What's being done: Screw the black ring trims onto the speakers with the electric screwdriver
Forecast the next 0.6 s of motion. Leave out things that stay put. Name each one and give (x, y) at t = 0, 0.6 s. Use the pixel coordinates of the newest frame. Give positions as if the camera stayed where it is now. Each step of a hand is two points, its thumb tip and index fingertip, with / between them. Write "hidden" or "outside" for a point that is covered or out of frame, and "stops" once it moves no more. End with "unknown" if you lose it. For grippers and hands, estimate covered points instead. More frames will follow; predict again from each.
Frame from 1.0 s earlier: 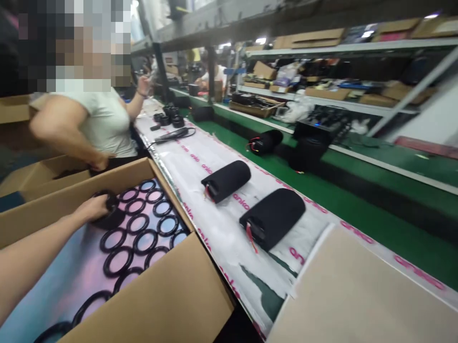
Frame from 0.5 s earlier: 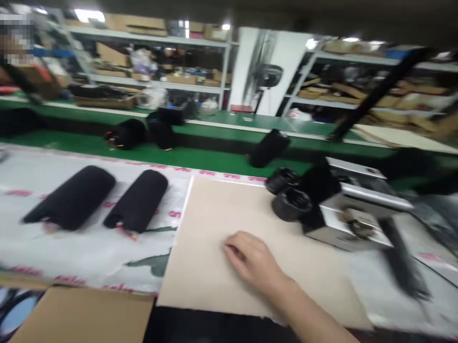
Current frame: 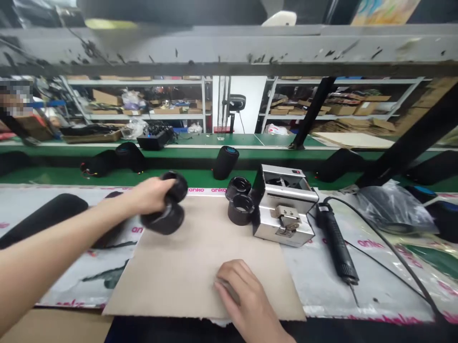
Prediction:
pair of black ring trims: (166, 203) (214, 201)
left hand: (175, 202)/(179, 195) (221, 201)/(219, 194)

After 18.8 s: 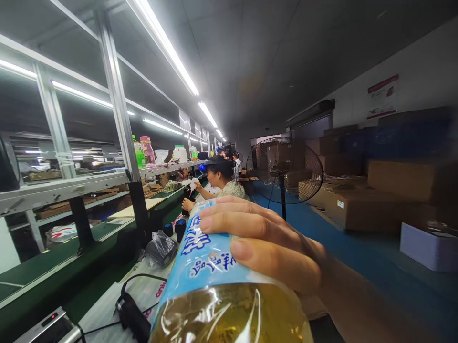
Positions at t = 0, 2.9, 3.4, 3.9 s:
plastic tea bottle with blue label: (223, 281) (234, 266) (211, 337) outside
blue bottle cap: hidden hidden (118, 309) (163, 283)
right hand: (208, 281)/(191, 262) (226, 300)/(225, 232) (202, 322)/(199, 279) outside/(182, 311)

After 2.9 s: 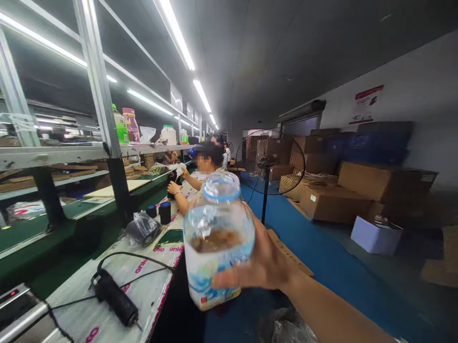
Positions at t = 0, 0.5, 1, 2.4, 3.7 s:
plastic tea bottle with blue label: (218, 246) (190, 308) (183, 333) (172, 335) (166, 324)
blue bottle cap: hidden (93, 285) (144, 261) (140, 257) (125, 261)
right hand: (208, 276)/(212, 214) (183, 295)/(182, 258) outside/(162, 286) (149, 324)/(148, 306) (134, 336)/(143, 285)

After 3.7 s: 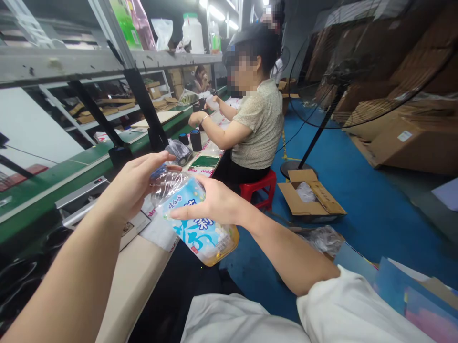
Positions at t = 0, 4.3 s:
plastic tea bottle with blue label: (196, 218) outside
right hand: (170, 220)/(176, 191) outside

